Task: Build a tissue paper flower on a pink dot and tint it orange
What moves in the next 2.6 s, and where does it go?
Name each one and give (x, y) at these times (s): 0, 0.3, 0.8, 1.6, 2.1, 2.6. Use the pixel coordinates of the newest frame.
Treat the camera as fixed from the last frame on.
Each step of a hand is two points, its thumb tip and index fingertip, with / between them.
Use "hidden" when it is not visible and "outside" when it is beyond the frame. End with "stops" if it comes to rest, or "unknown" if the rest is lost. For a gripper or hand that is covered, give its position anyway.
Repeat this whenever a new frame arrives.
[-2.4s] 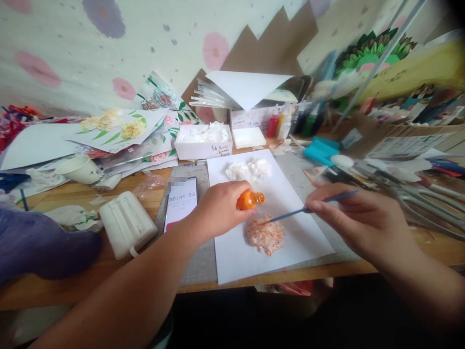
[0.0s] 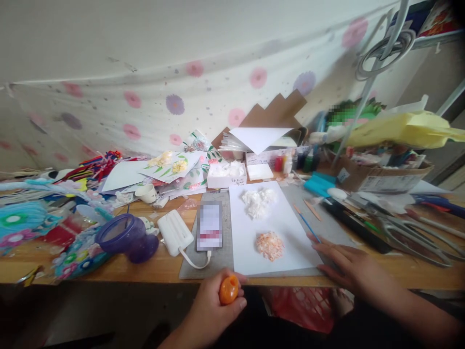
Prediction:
small orange paint bottle: (229, 289) (225, 290) (229, 284) (264, 199) (301, 186) (301, 189)
thin blue paintbrush: (314, 236) (313, 240) (317, 240) (342, 202) (351, 190) (321, 185)
left hand: (242, 301)/(243, 289) (235, 296)/(232, 289) (243, 295)/(239, 293) (273, 207)/(268, 199) (308, 188)/(303, 187) (304, 188)/(300, 188)
right hand: (323, 267)/(312, 250) (320, 272)/(310, 254) (322, 268)/(312, 252) (360, 231)/(347, 215) (360, 204)/(351, 188) (326, 190)/(318, 185)

